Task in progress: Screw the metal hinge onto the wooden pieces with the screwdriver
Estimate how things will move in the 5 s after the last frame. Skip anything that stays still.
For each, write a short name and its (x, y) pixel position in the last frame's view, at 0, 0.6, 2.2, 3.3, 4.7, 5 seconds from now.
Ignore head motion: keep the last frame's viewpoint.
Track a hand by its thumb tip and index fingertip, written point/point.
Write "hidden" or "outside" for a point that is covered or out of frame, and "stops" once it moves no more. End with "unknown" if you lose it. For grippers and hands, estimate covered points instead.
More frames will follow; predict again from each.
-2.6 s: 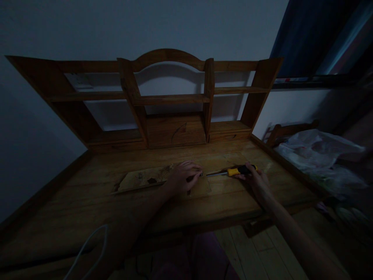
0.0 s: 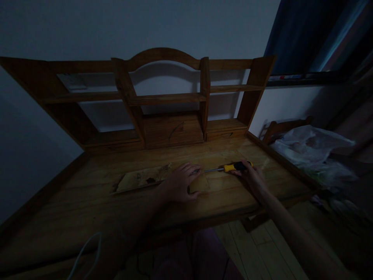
yellow and black screwdriver: (230, 167) (230, 167) hidden (205, 146) stops
left hand: (199, 195)/(205, 173) (196, 174)/(200, 166) (186, 179)/(195, 169) (186, 178)/(195, 173) (187, 177)/(193, 173) (186, 178)/(192, 173)

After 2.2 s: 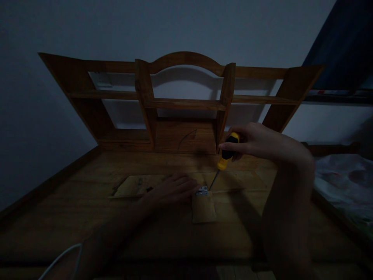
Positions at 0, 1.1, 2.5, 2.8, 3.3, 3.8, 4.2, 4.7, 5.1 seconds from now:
yellow and black screwdriver: hidden (219, 167) (218, 168) (219, 168) (217, 167) (217, 168) (217, 167) (213, 164) (212, 162)

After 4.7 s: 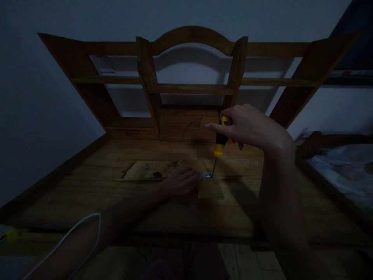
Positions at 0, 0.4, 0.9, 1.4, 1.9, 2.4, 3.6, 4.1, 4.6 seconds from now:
right hand: (208, 127)/(225, 131) (213, 128)/(220, 129) (218, 135)/(215, 131) (222, 123)/(223, 124) (219, 124)/(226, 128) (215, 126)/(225, 130) (214, 128)/(219, 127) (216, 133)/(214, 126) (212, 131)/(216, 129)

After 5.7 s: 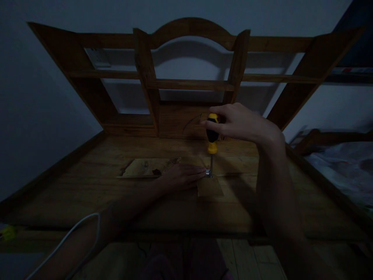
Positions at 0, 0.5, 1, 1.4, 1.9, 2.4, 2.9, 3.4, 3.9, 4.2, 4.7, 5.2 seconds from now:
right hand: (205, 124)/(213, 127) (211, 121)/(215, 127) (213, 123)/(218, 126) (215, 122)/(216, 126) (213, 124)/(216, 126) (212, 123)/(218, 126) (214, 123)/(217, 127) (214, 124)/(214, 128) (212, 124)/(216, 126) (215, 123)/(216, 128) (210, 125)/(215, 127) (209, 125)/(218, 127)

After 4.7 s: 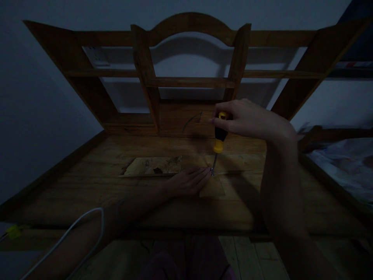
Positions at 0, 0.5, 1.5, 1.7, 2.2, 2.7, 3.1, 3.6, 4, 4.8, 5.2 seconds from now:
right hand: (212, 123)/(216, 125) (210, 123)/(220, 125) (213, 125)/(215, 126) (212, 123)/(218, 125) (212, 125)/(214, 126) (211, 125)/(215, 127) (215, 125)/(213, 125) (216, 120)/(222, 124) (219, 127)/(222, 125) stops

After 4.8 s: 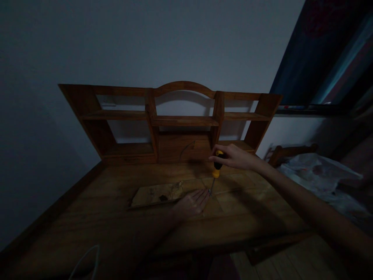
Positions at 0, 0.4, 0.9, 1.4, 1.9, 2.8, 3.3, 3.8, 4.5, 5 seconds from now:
yellow and black screwdriver: (216, 173) (217, 171) (217, 171) (216, 170) (222, 171) (227, 140) (250, 180) (268, 211) (260, 212) (260, 211)
small wooden pieces with metal hinge: (211, 201) (211, 201) (211, 203) (211, 203) (210, 202) (211, 201) (204, 185) (203, 185) (210, 198) (203, 186)
left hand: (203, 203)/(210, 196) (202, 203)/(210, 196) (203, 203)/(210, 196) (202, 203)/(210, 196) (202, 202)/(210, 195) (204, 204)/(211, 195) (201, 181)/(199, 176) (201, 181)/(198, 176) (199, 209)/(207, 203) (201, 177)/(199, 178)
right hand: (214, 160)/(214, 157) (214, 158)/(214, 156) (216, 160)/(214, 156) (216, 160)/(213, 157) (222, 158)/(223, 157) (238, 124)/(241, 122) unknown

